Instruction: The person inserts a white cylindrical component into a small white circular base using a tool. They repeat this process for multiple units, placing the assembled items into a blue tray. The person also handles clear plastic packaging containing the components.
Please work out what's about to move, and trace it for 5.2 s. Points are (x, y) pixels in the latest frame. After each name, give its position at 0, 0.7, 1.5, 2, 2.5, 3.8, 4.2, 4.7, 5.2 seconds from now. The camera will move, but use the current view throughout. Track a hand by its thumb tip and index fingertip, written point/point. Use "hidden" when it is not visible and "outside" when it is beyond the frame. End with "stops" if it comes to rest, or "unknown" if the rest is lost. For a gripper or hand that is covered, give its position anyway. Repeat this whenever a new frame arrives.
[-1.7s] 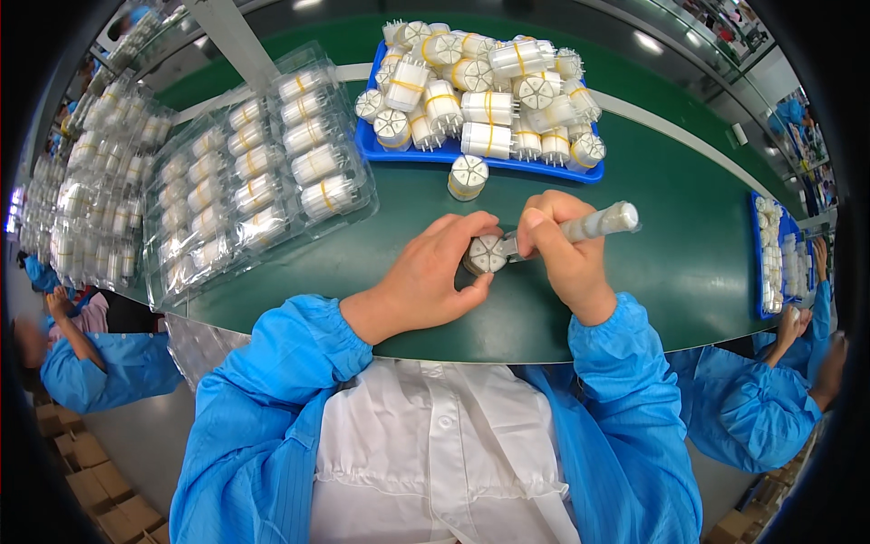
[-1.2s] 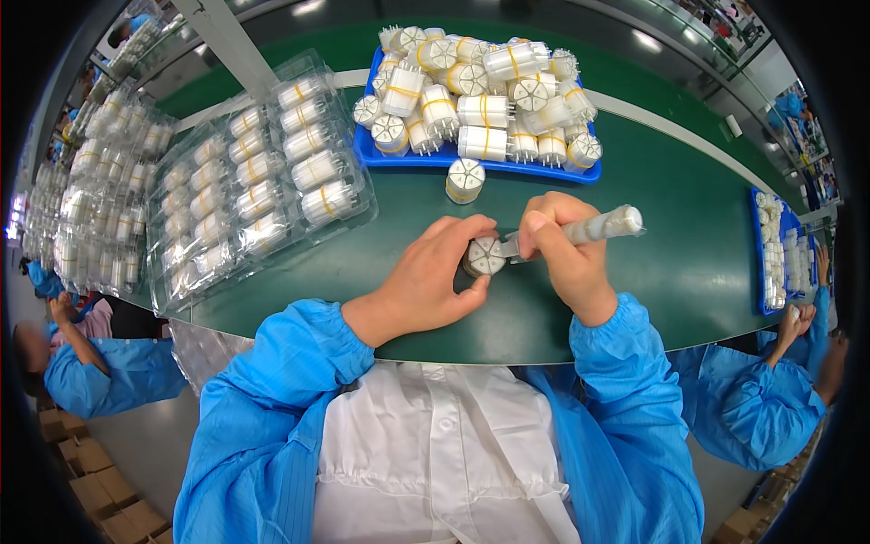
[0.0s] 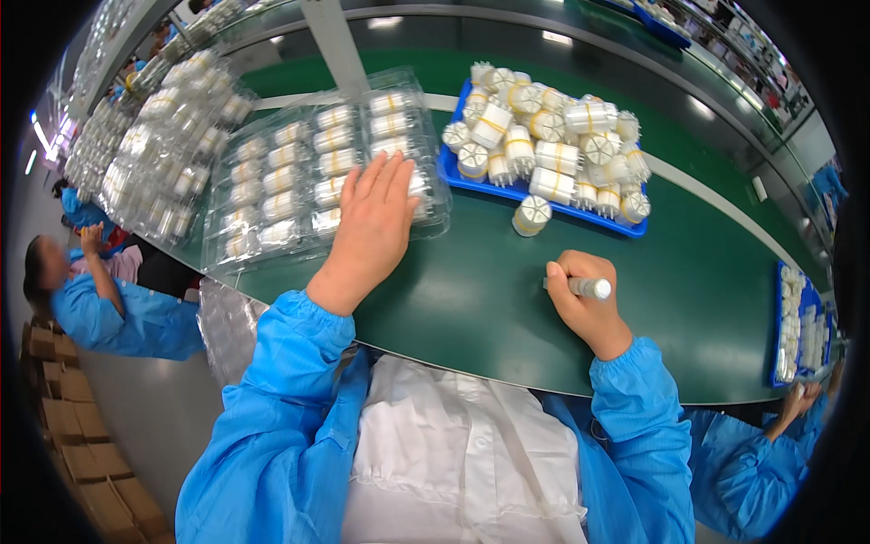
gray-handled metal blade tool: (579, 287) (640, 263) (615, 271) (622, 273) (623, 271) (632, 268) (625, 269) (619, 272) (613, 269)
white cylindrical bundle with yellow band: (531, 215) (540, 270) (548, 276) (550, 277) (548, 278) (548, 278) (406, 144) (339, 208) (330, 212)
white cylindrical bundle with yellow band: (473, 160) (473, 160) (473, 160) (473, 160) (473, 160) (473, 160) (473, 160) (473, 160) (495, 199)
left hand: (411, 199)/(414, 160) (539, 289)/(549, 247) (551, 299)/(555, 254) (550, 296)/(560, 253) (547, 297)/(562, 254) (544, 300)/(551, 255) (404, 170)/(404, 124) (325, 216)/(336, 178) (485, 169)/(479, 133)
right hand: (546, 266)/(564, 284) (601, 234)/(597, 264) (579, 247)/(584, 275) (581, 246)/(589, 276) (583, 246)/(590, 274) (598, 244)/(598, 271) (593, 243)/(594, 272) (585, 245)/(589, 276) (578, 243)/(583, 272)

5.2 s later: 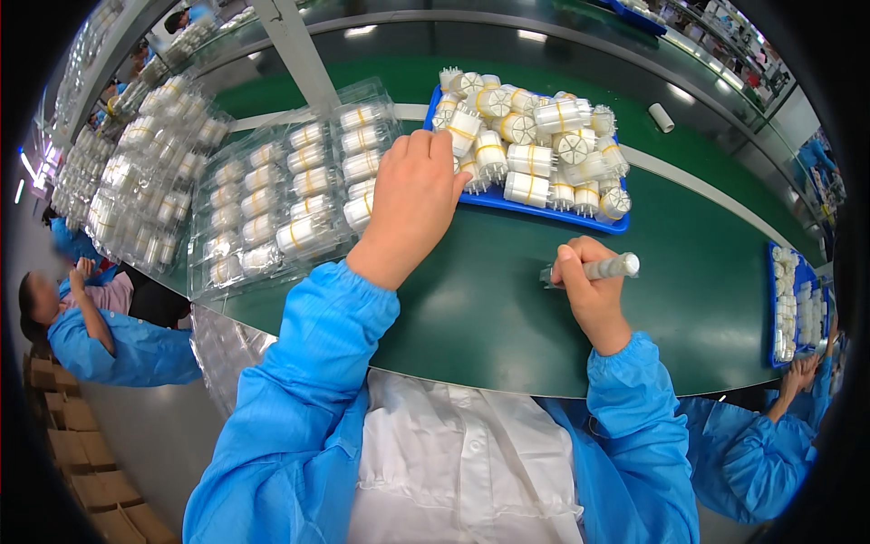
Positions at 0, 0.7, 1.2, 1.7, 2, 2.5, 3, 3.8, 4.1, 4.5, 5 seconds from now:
gray-handled metal blade tool: (594, 271) (616, 268) (595, 278) (598, 273) (616, 268) (615, 269) (615, 269) (615, 264) (612, 263) (618, 270) (591, 290)
white cylindrical bundle with yellow band: (469, 206) (503, 260) (521, 280) (525, 278) (524, 278) (525, 278) (525, 277) (492, 234) stops
white cylindrical bundle with yellow band: (462, 132) (462, 132) (462, 132) (462, 132) (462, 132) (462, 132) (462, 132) (462, 132) (442, 174) (505, 297) (515, 302)
left hand: (458, 179)/(448, 144) (507, 281)/(516, 242) (526, 303)/(536, 259) (527, 300)/(538, 248) (524, 297)/(534, 249) (524, 296)/(534, 251) (522, 299)/(532, 245) (498, 242)/(491, 204) (435, 181)/(429, 152) (502, 304)/(514, 262) (520, 321)/(523, 279)
right hand: (557, 248)/(564, 276) (577, 242)/(576, 270) (552, 254)/(559, 280) (558, 250)/(564, 278) (575, 245)/(577, 273) (573, 247)/(577, 275) (574, 246)/(580, 275) (585, 237)/(585, 267) (575, 240)/(578, 270) (581, 245)/(582, 274) (546, 269)/(557, 298)

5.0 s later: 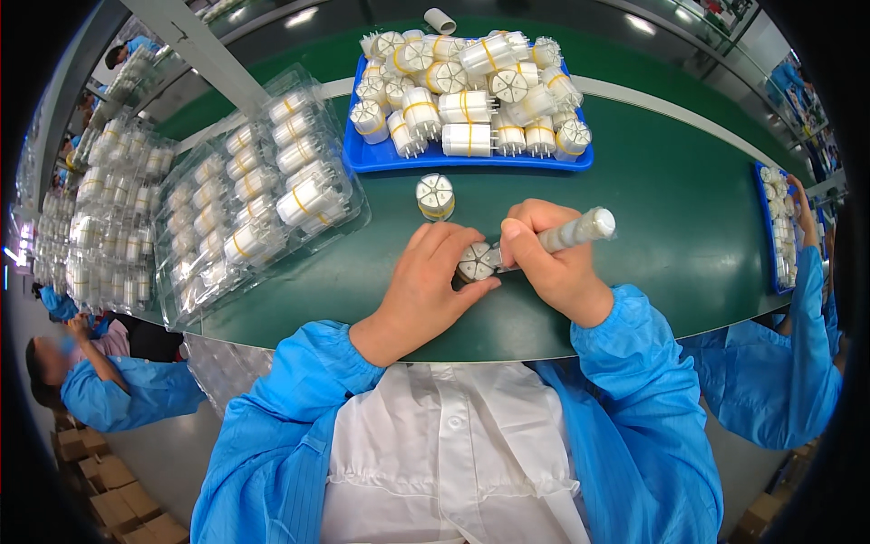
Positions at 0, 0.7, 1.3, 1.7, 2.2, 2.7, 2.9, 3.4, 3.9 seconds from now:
gray-handled metal blade tool: (557, 238) (555, 237) (565, 230) (554, 235) (554, 239) (555, 240) (574, 221) (568, 212) (565, 219)
white cylindrical bundle with yellow band: (435, 197) (435, 197) (435, 197) (435, 197) (435, 197) (435, 197) (435, 197) (435, 197) (230, 191)
left hand: (489, 282)/(481, 237) (480, 273)/(480, 229) (482, 281)/(483, 229) (486, 280)/(476, 226) (482, 279)/(479, 224) (494, 290)/(490, 236) (474, 281)/(465, 238) (447, 220)/(423, 169) (230, 195)/(209, 176)
right hand: (501, 223)/(520, 252) (500, 222)/(520, 251) (510, 217)/(527, 247) (503, 220)/(520, 249) (502, 227)/(524, 253) (504, 225)/(523, 254) (520, 204)/(535, 240) (520, 198)/(533, 231) (522, 201)/(534, 230)

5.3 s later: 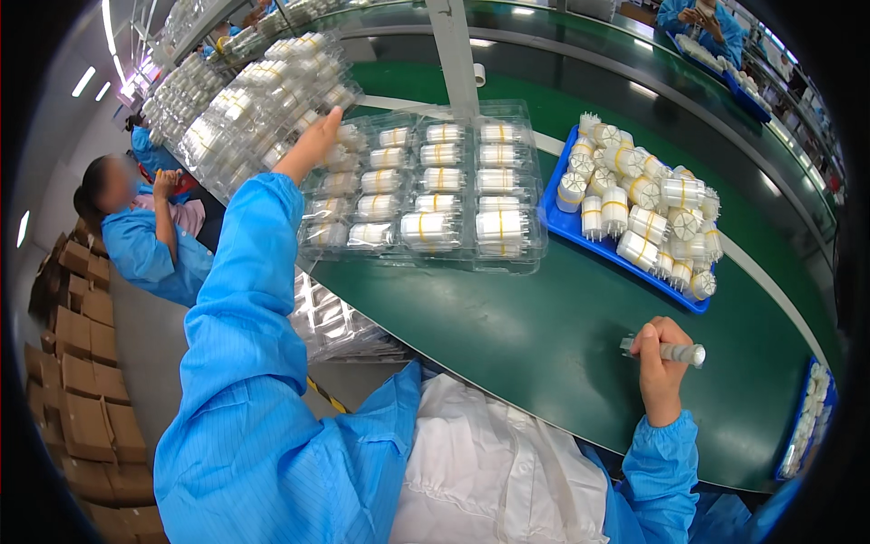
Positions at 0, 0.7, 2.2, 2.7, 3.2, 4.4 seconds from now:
gray-handled metal blade tool: (666, 351) (652, 351) (672, 347) (676, 345) (686, 346) (693, 344)
white cylindrical bundle with yellow band: (570, 192) (571, 193) (603, 339) (607, 339) (607, 340) (573, 284)
left hand: (339, 111)/(337, 115) (574, 194)/(567, 171) (602, 358)/(624, 322) (599, 357)/(626, 315) (596, 359)/(624, 308) (572, 299)/(587, 261)
right hand: (644, 325)/(645, 352) (630, 325)/(640, 347) (646, 319)/(645, 346) (652, 317)/(650, 345) (661, 319)/(657, 345) (674, 314)/(664, 340)

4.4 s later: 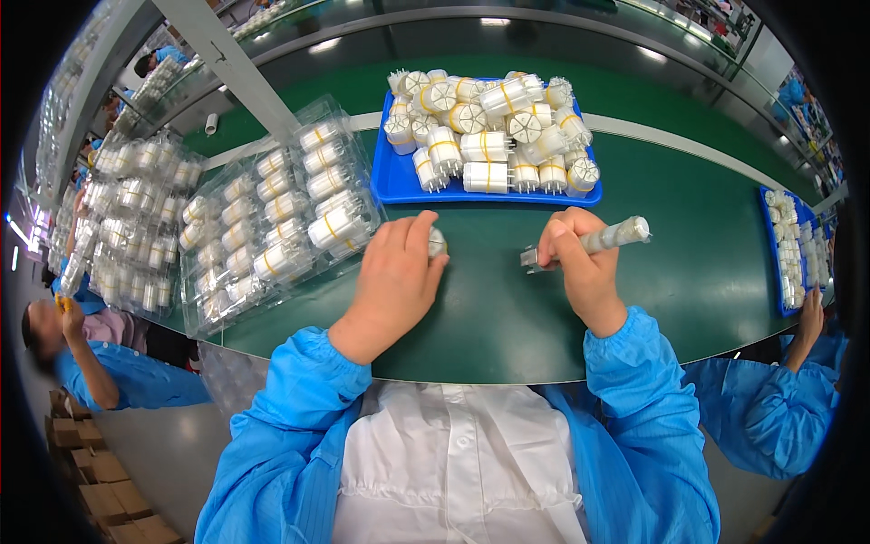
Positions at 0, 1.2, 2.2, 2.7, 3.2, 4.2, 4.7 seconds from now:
gray-handled metal blade tool: (590, 242) (599, 238) (588, 236) (597, 233) (598, 234) (583, 243) (601, 214)
white cylindrical bundle with yellow band: (446, 151) (495, 229) (513, 264) (513, 260) (511, 262) (515, 262) (507, 277)
left hand: (441, 257)/(433, 215) (500, 247)/(502, 203) (516, 283)/(521, 223) (516, 281)/(518, 223) (513, 282)/(512, 222) (514, 277)/(526, 233) (500, 287)/(511, 241)
right hand: (549, 222)/(554, 253) (558, 215)/(562, 246) (549, 218)/(557, 248) (555, 216)/(562, 245) (555, 218)/(561, 244) (539, 225)/(549, 251) (564, 193)/(566, 228)

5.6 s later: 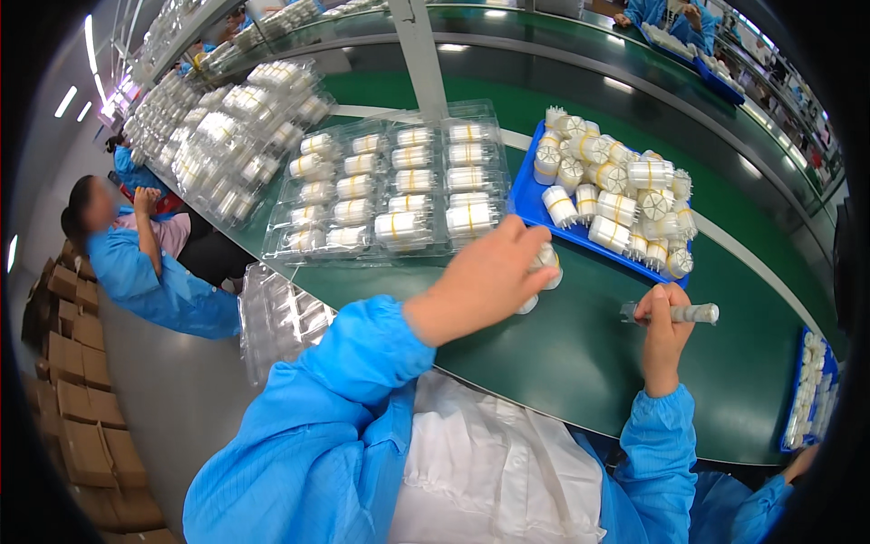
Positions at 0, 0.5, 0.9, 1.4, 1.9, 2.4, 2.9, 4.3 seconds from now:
gray-handled metal blade tool: (674, 313) (666, 317) (665, 321) (649, 322) (663, 325) (665, 319) (670, 318) (659, 319)
white cylindrical bundle with yellow band: (545, 264) (302, 191) stops
white cylindrical bundle with yellow band: (525, 301) (387, 246) (302, 212) stops
white cylindrical bundle with yellow band: (560, 207) (560, 207) (560, 207) (564, 213) (575, 236) (588, 315) stops
left hand: (546, 274)/(544, 239) (297, 167)/(288, 157) (284, 151)/(286, 142) (549, 210)/(569, 202) (572, 260)/(588, 224) (582, 335)/(609, 294) (585, 332)/(608, 280) (584, 335)/(612, 279)
right hand: (656, 285)/(649, 308) (647, 288)/(640, 315) (645, 292)/(637, 318) (625, 295)/(634, 319) (636, 293)/(640, 320) (638, 293)/(634, 317) (643, 291)/(638, 315) (633, 294)/(634, 319)

